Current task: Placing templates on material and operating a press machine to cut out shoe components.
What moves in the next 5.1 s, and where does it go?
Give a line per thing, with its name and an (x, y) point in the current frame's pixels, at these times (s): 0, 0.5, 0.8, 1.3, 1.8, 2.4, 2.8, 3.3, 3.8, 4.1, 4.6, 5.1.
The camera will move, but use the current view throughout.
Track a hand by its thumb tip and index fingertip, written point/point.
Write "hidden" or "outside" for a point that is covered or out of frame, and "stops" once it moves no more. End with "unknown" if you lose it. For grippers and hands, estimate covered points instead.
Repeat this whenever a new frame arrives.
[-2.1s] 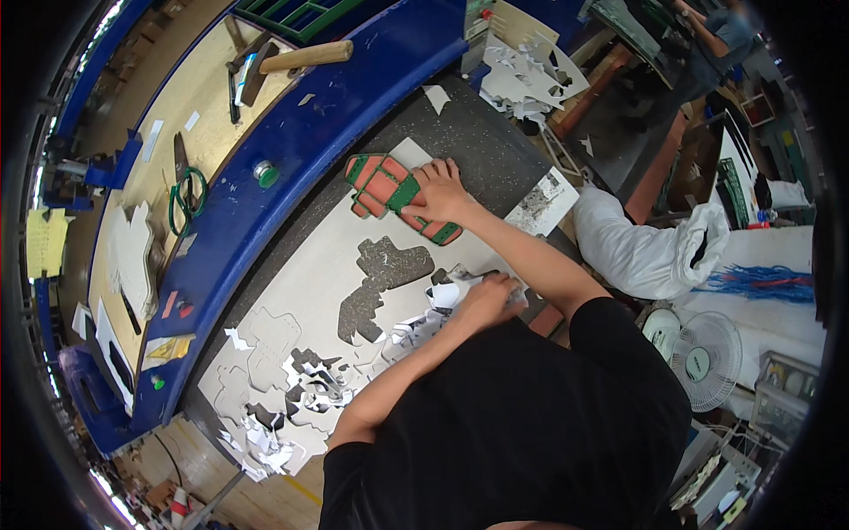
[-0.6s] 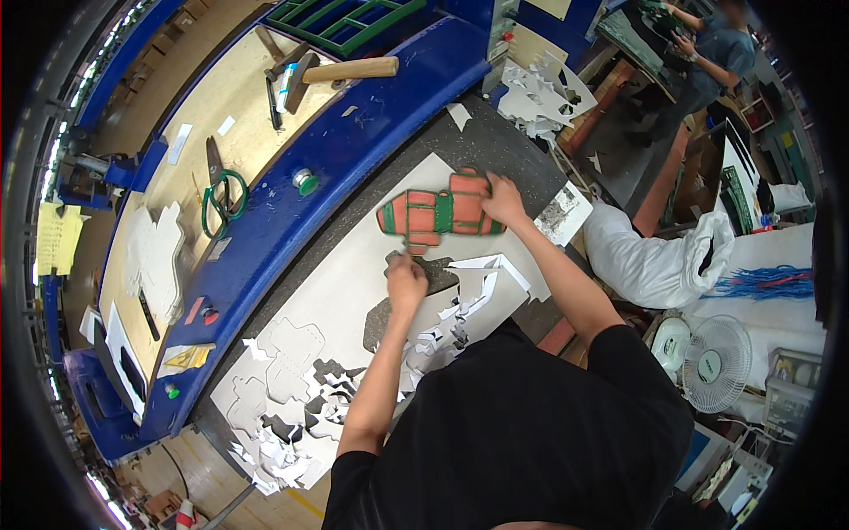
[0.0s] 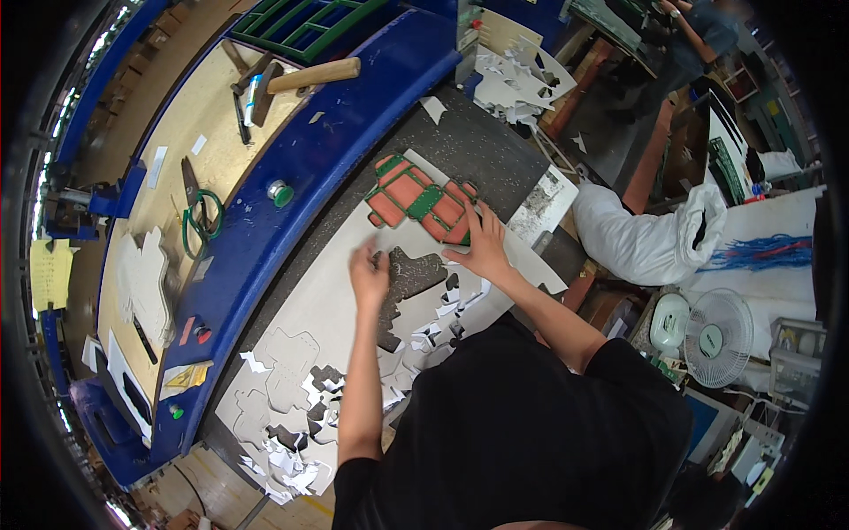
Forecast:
green and orange cutting die: (423, 203) (423, 204) (438, 217) (437, 219) (434, 216) (434, 218) (435, 215) (422, 237) (422, 237) (431, 222) (436, 224) (429, 220)
grey and white scrap offcut: (468, 289) (468, 289) (468, 289) (468, 289) (468, 289) (468, 289) (480, 278) (475, 306) (371, 345) (380, 347) stops
left hand: (387, 257)/(372, 240) (390, 240)/(369, 220) (397, 246)/(380, 231) (398, 250)/(383, 235) (420, 265)/(402, 255) (448, 289)/(446, 279) (461, 289)/(450, 269) (472, 315)/(460, 300) (337, 374)/(334, 369) (357, 400)/(356, 401) (359, 267)/(349, 251) (386, 251)/(374, 209)
right hand: (445, 251)/(466, 202) (468, 253)/(481, 220) (482, 264)/(490, 231) (484, 265)/(493, 232) (515, 242)/(521, 233) (483, 234)/(487, 228) (490, 239)/(499, 233) (494, 295)/(502, 284) (442, 285)/(438, 276) (480, 248)/(494, 229) (481, 271)/(491, 238) (478, 265)/(488, 231)

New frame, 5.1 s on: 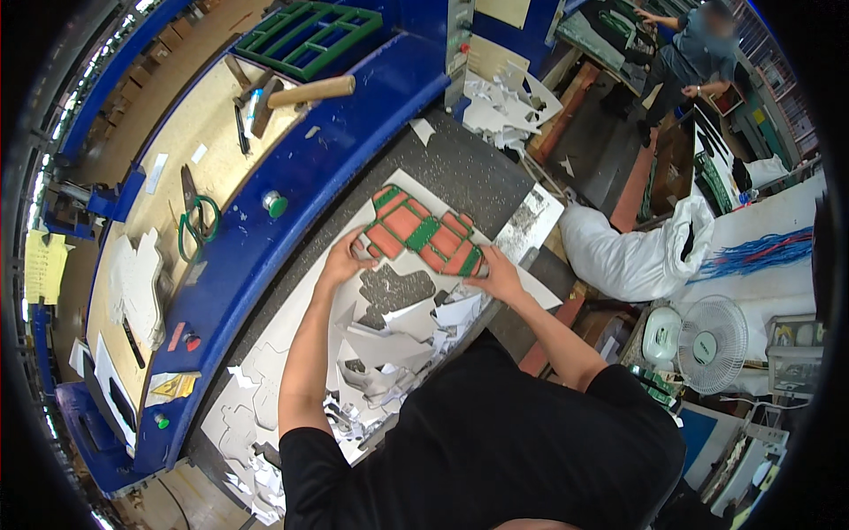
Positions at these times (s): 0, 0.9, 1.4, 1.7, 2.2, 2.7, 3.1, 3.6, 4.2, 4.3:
left hand: (379, 265)/(369, 224) (386, 269)/(374, 230) (334, 290)/(322, 274) (338, 339)/(308, 307) (312, 333)/(291, 314) (440, 349)/(439, 339) (440, 347)/(430, 336) (422, 334)/(415, 325) (428, 342)/(419, 330) (429, 341)/(417, 331)
right hand: (469, 279)/(479, 247) (473, 280)/(482, 246) (500, 263)/(508, 252) (493, 257)/(505, 257) (482, 250)/(498, 252) (443, 227)/(455, 221) (327, 257)/(348, 256) (360, 272)/(378, 281) (457, 320)/(444, 299) (459, 319)/(444, 298)

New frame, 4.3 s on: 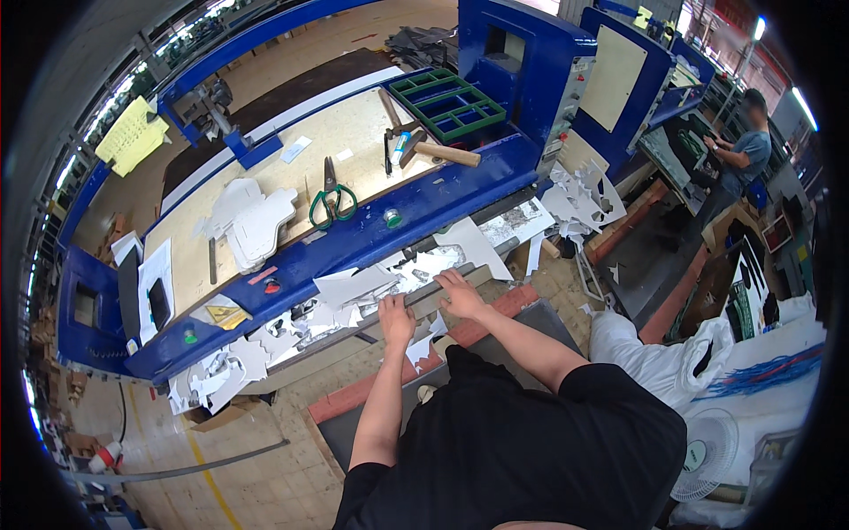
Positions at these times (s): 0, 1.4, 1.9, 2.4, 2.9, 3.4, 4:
green and orange cutting die: hidden (410, 212) (419, 220) (416, 224) (478, 214) (512, 219) (501, 209)
left hand: (409, 309)/(404, 295) (363, 231)/(362, 227) (377, 219)/(373, 205) unknown
right hand: (442, 302)/(436, 278) (400, 225)/(412, 202) (389, 201)/(422, 186) (394, 194)/(415, 181) (488, 179)/(490, 175) (545, 178)/(528, 175) (482, 258)/(468, 231)

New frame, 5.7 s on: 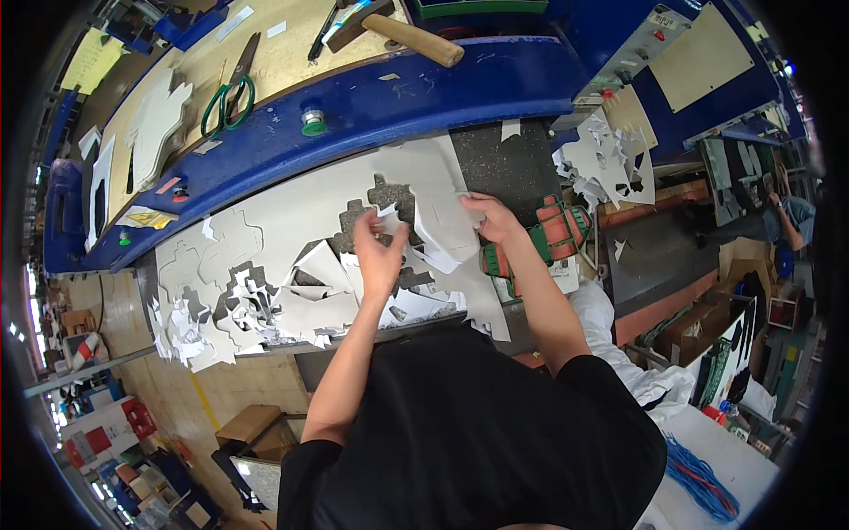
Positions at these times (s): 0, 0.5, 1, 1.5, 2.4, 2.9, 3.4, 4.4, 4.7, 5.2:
grey die-cut component stack: (435, 209) (417, 192) (400, 186) (390, 208) (312, 247) (338, 264) (337, 235) (191, 287) (195, 267) (188, 256)
grey die-cut component stack: (229, 246) (229, 246) (229, 246) (229, 246) (229, 246) (223, 247) (213, 299) (171, 297) (177, 275) (171, 264)
left hand: (402, 228)/(378, 220) (427, 211)/(426, 214) (412, 207)/(407, 201) (376, 234)/(380, 224) (214, 276)/(229, 269) (216, 254)/(221, 254) (205, 327)/(199, 308) (156, 301)/(160, 290) (163, 277)/(167, 267) (156, 274)/(152, 248)
right hand: (461, 198)/(454, 197) (455, 189)/(451, 188) (433, 260)/(440, 258) (443, 265)/(447, 272) (277, 293)/(289, 286) (309, 312)/(314, 301) (256, 304)/(278, 285) (164, 261)/(177, 265) (188, 255)/(197, 264) (172, 255)/(177, 260)

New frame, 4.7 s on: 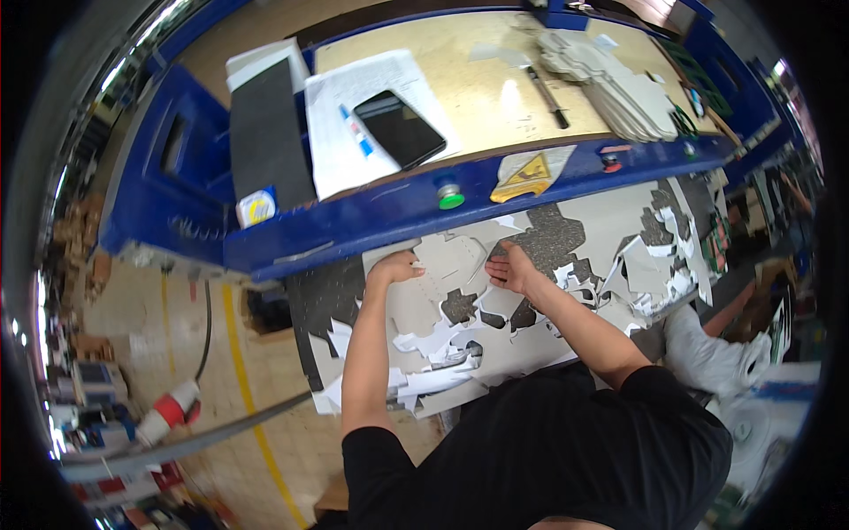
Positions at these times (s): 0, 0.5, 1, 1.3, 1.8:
grey die-cut component stack: (427, 276) (429, 257) (429, 269) (450, 288) (474, 277)
grey die-cut component stack: (424, 280) (427, 261) (425, 272) (445, 291) (470, 274)
grey die-cut component stack: (444, 261) (435, 255) (426, 272) (445, 292) (470, 276)
left hand: (423, 276)/(417, 265) (419, 269)/(404, 233) (424, 278)/(416, 258) (438, 303)/(428, 283) (451, 296)/(432, 283)
right hand: (503, 239)/(491, 257) (462, 241)/(472, 248) (483, 240)/(474, 250) (488, 254)/(481, 259) (510, 296)/(499, 271)

